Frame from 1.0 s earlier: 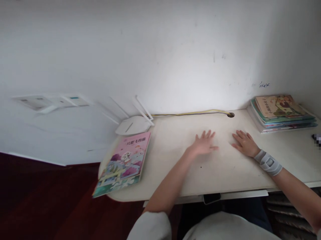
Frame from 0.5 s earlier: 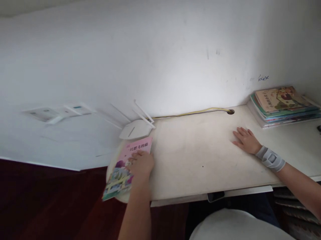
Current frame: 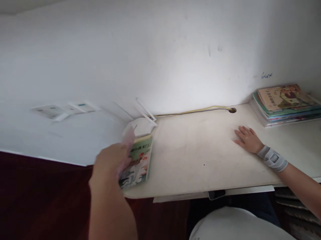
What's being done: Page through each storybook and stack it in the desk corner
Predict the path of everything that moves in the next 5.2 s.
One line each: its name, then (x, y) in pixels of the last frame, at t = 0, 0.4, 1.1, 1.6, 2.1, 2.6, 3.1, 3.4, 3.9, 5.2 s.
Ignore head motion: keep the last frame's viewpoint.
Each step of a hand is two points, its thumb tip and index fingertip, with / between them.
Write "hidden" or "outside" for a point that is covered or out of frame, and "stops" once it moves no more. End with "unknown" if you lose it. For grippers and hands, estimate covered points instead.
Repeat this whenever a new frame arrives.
pink storybook: (126, 151) (191, 132) (201, 139) (201, 138) (196, 141) (210, 135) (213, 136) (215, 136) (217, 138) (218, 137)
left hand: (125, 148)/(121, 153) (179, 125)/(180, 121) (193, 136)/(194, 136) (193, 137)/(193, 139) (213, 151)/(208, 126) (230, 146)/(234, 143) (233, 149)/(237, 146) (233, 149)/(238, 145) (235, 151)/(239, 147) (230, 116)/(231, 118)
right hand: (235, 140)/(235, 132) (236, 140)/(236, 131) (236, 140)/(236, 131) (236, 140)/(235, 131) (236, 140)/(235, 131) (238, 138)/(237, 129) (239, 136)/(238, 128) (241, 135)/(238, 127) (241, 134)/(239, 125) (241, 133)/(236, 128)

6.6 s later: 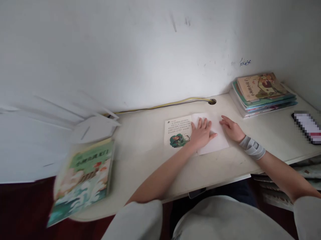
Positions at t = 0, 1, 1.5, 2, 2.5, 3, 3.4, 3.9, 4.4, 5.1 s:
pink storybook: (195, 135) (199, 135) (199, 136) (203, 131) (201, 132) (205, 134) (206, 136) (208, 133) (207, 134) (224, 129)
left hand: (216, 134)/(210, 123) (167, 138)/(166, 127) (167, 141)/(170, 131) (170, 141)/(175, 134) (170, 141)/(175, 134) (169, 141)/(175, 134) (169, 141)/(176, 133) (175, 130)/(175, 132) (179, 130)/(177, 130) (193, 134)/(191, 124)
right hand: (224, 126)/(220, 116) (216, 136)/(214, 127) (209, 149)/(206, 132) (214, 146)/(210, 130) (191, 155)/(189, 136) (201, 157)/(198, 140) (208, 149)/(207, 135) (219, 130)/(221, 119) (220, 128)/(222, 119) (222, 121)/(223, 111)

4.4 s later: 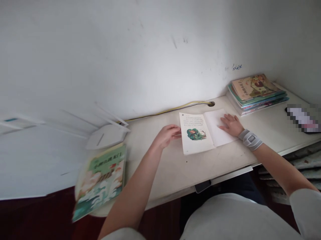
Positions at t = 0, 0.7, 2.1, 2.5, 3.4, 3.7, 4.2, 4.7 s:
pink storybook: (208, 131) (223, 126) (223, 126) (223, 126) (216, 127) stops
left hand: (183, 129)/(181, 129) (196, 132)/(193, 123) (212, 137)/(212, 130) (212, 137)/(211, 130) (197, 127)/(200, 128) (198, 132)/(188, 126) (193, 131)/(191, 127) (190, 130)/(192, 129)
right hand: (220, 125)/(221, 118) (221, 119)/(221, 110) (235, 128)/(236, 121) (235, 126)/(235, 120) (203, 137)/(201, 124) (209, 138)/(204, 124) stops

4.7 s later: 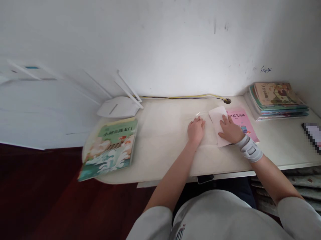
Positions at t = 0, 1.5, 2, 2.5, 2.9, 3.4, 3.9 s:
left hand: (203, 122)/(204, 121) (211, 126)/(206, 118) (206, 125)/(208, 126) (211, 126)/(207, 120) (210, 124)/(205, 117) (225, 135)/(220, 123) (227, 141)/(228, 132)
right hand: (220, 133)/(220, 122) (217, 143)/(214, 136) (220, 143)/(218, 136) (214, 142)/(211, 134) (220, 116)/(220, 108) (217, 121)/(217, 111) (216, 122)/(214, 113)

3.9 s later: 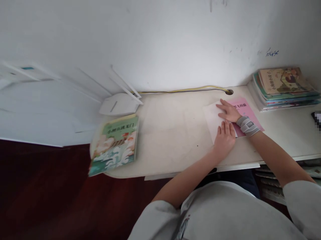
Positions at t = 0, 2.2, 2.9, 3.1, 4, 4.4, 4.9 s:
pink storybook: (232, 119) (232, 121) (231, 124) (229, 126) (226, 129) (221, 127) (222, 124)
left hand: (229, 134)/(230, 124) (241, 120)/(237, 105) (242, 124)/(237, 106) (232, 118)/(224, 106) (214, 109)/(214, 109) (199, 113)/(198, 113) (217, 118)/(213, 107)

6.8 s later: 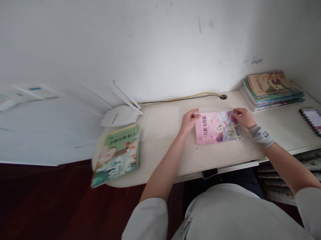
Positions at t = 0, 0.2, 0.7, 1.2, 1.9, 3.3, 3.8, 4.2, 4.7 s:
pink storybook: (218, 127) (218, 127) (218, 127) (218, 128) (218, 129) (217, 130) (225, 123) (258, 99) (262, 84)
left hand: (199, 116)/(198, 110) (200, 116)/(200, 116) (201, 116)/(200, 119) (212, 116)/(213, 118) (215, 122)/(216, 117) (199, 121)/(199, 125) (212, 132)/(205, 120) (246, 115)/(241, 96) (257, 95)/(250, 89)
right hand: (233, 114)/(233, 110) (234, 113)/(233, 111) (231, 112)/(231, 113) (224, 114)/(222, 116) (219, 121)/(217, 118) (216, 123)/(219, 116) (237, 114)/(238, 106) (272, 90)/(270, 90) (275, 76)/(276, 78)

